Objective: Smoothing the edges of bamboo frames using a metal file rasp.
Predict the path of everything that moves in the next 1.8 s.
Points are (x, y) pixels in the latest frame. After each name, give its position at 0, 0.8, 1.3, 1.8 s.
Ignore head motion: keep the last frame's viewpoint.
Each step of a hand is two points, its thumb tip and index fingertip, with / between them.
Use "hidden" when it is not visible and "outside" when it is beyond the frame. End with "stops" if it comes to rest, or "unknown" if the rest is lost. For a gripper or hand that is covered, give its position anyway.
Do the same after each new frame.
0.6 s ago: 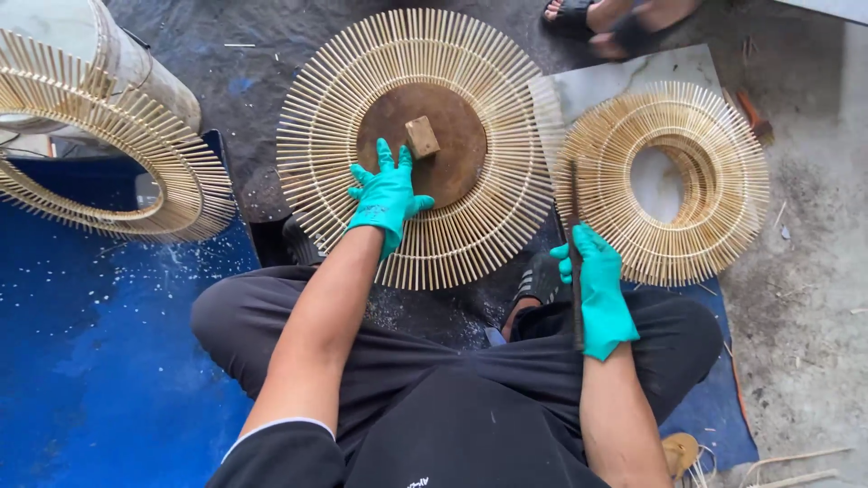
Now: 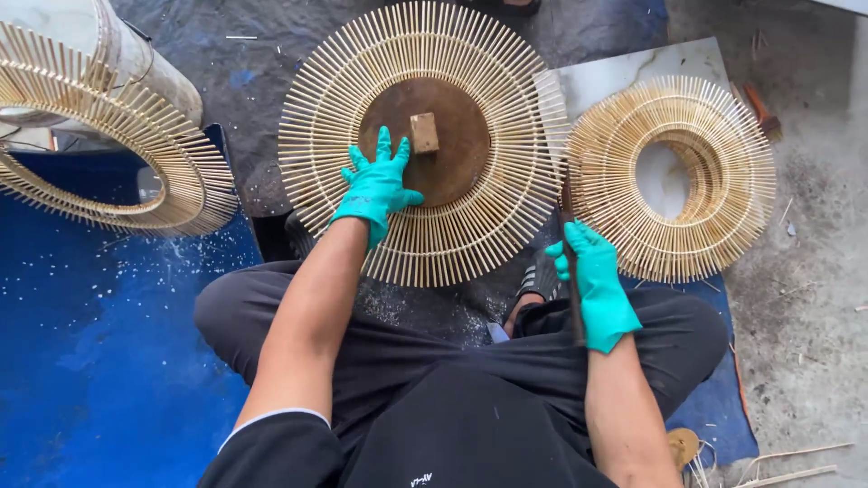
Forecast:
left hand: (421, 203)/(407, 138) (426, 204)/(401, 140) (427, 201)/(400, 142) (422, 205)/(394, 151)

